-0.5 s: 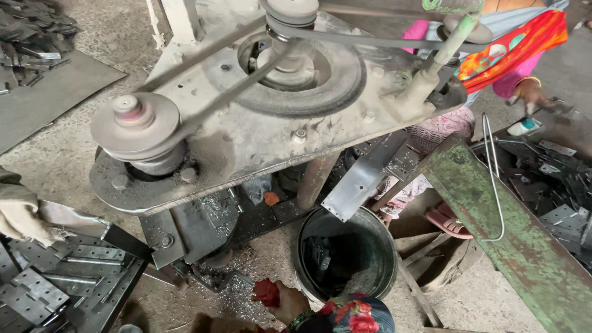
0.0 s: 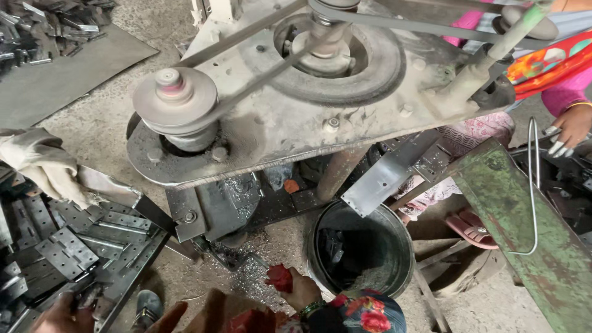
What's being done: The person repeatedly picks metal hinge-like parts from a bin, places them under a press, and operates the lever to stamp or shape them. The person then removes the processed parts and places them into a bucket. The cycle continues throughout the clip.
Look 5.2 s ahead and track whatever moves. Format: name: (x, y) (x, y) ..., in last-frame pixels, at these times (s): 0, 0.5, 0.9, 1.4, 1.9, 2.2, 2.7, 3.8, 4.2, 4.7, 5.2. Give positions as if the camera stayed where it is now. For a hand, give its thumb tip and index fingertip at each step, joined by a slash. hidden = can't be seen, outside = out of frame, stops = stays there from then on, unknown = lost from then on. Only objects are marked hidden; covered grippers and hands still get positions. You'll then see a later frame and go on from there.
steel hinge: (92, 302) (90, 299) (91, 290) (117, 281) (214, 287) (167, 278) (137, 250) (218, 270) (236, 275) (217, 285) (225, 281)
left hand: (85, 291)/(73, 280) (86, 299)/(74, 289) (90, 297)/(86, 295) (106, 294)/(99, 279) (198, 291)/(198, 282) (140, 281)/(140, 279) (113, 248)/(96, 228) (194, 274)/(199, 262) (207, 281)/(213, 270) (189, 294)/(194, 284) (197, 293)/(204, 280)
right hand: (281, 295)/(289, 272) (281, 294)/(288, 272) (280, 295)/(288, 273) (277, 293)/(282, 274) (276, 297)/(283, 276) (270, 293)/(284, 270) (270, 294)/(283, 271) (269, 289)/(271, 275) (266, 292)/(276, 265) (267, 291)/(265, 269) (272, 292)/(280, 270)

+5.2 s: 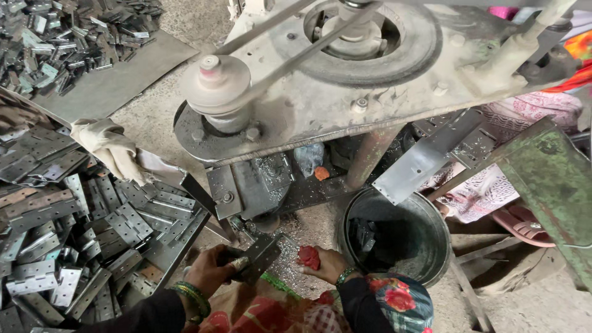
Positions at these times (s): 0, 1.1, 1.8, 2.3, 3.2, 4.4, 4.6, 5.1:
bent lever with red cloth grip: (308, 257) (308, 256) (309, 257) (310, 257) (314, 246) (312, 245) (314, 258) (314, 256)
steel hinge: (258, 257) (254, 254) (263, 246) (240, 190) (254, 190) (251, 187) (249, 183) (248, 175)
left hand: (234, 266)/(240, 255) (229, 261)/(234, 251) (240, 254)/(242, 244) (234, 199)/(225, 199) (257, 205)/(253, 190) (252, 206)/(244, 204) (252, 204)/(245, 202) (255, 197)/(245, 193)
right hand: (302, 272)/(310, 252) (302, 272)/(305, 251) (300, 271)/(304, 250) (302, 270)/(305, 253) (311, 260)/(329, 245) (313, 261)/(328, 245) (307, 270)/(322, 252) (311, 268)/(323, 248)

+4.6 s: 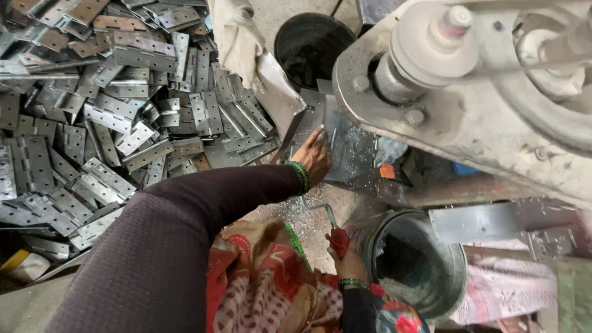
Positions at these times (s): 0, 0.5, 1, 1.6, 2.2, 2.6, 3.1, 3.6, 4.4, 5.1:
bent lever with red cloth grip: (339, 240) (342, 240) (346, 238) (345, 239) (343, 241) (347, 238) (348, 235) (348, 236) (350, 232) (347, 236)
steel hinge: (333, 143) (334, 135) (334, 133) (333, 122) (336, 114) (337, 121) (332, 173) (341, 156) (333, 159) (333, 146)
left hand: (324, 165)/(317, 158) (329, 159)/(321, 149) (327, 157)/(320, 147) (331, 149)/(330, 132) (335, 140)/(332, 123) (337, 154)/(332, 121) (318, 179)/(329, 170) (344, 159)/(340, 150) (329, 176)/(331, 152) (326, 165)/(322, 148)
right hand: (328, 246)/(347, 239) (334, 248)/(353, 237) (339, 252)/(359, 240) (340, 254)/(361, 234) (338, 255)/(359, 238) (342, 253)/(358, 243) (342, 252)/(362, 240) (341, 251)/(362, 241) (343, 247)/(364, 238) (334, 246)/(357, 240)

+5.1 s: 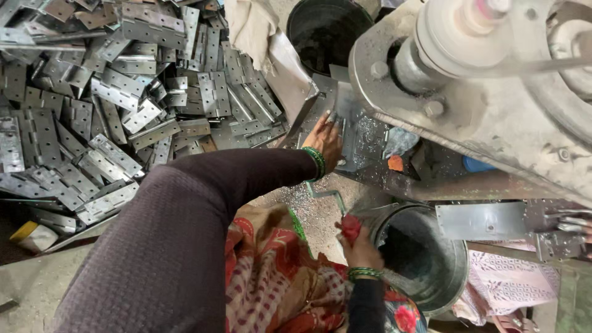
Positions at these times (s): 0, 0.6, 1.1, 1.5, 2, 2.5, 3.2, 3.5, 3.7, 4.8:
steel hinge: (343, 134) (345, 120) (345, 114) (343, 117) (345, 109) (342, 97) hidden hidden hidden hidden
steel hinge: (261, 101) (261, 101) (261, 101) (261, 101) (261, 101) (261, 101) (268, 94) (276, 92) (273, 95) (340, 149)
left hand: (335, 154)/(332, 136) (344, 145)/(343, 125) (337, 140)/(336, 125) (333, 149)/(334, 134) (340, 140)/(342, 121) (336, 150)/(344, 123) (262, 111)/(277, 94) (270, 102)/(278, 96) (272, 111)/(262, 114) (328, 163)/(336, 140)
right hand: (338, 236)/(360, 231) (336, 238)/(360, 230) (352, 240)/(370, 233) (336, 241)/(356, 228) (334, 239)/(352, 228) (334, 239)/(355, 226) (335, 239)/(352, 230) (334, 240)/(352, 227) (334, 238)/(350, 229) (343, 234)/(362, 226)

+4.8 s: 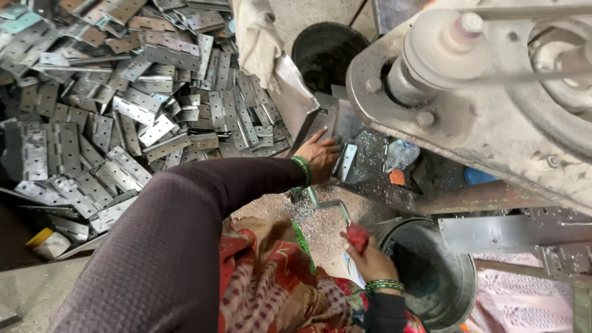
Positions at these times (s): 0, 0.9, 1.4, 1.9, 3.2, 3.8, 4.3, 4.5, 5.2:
steel hinge: (342, 162) (344, 159) (341, 160) (342, 151) (344, 143) (345, 131) (346, 122) (347, 121) (340, 175)
left hand: (330, 176)/(338, 153) (337, 162)/(336, 152) (342, 183)/(340, 155) (329, 167)/(337, 149) (334, 161)/(338, 146) (337, 149)/(341, 139) (342, 136)/(345, 126) (341, 145)/(342, 133) (331, 177)/(348, 173)
right hand: (346, 246)/(365, 239) (351, 241)/(372, 244) (348, 245)/(367, 246) (340, 246)/(363, 248) (336, 249)/(360, 246) (339, 254)/(363, 242) (346, 253)/(366, 240) (338, 255)/(357, 244) (340, 251)/(365, 238)

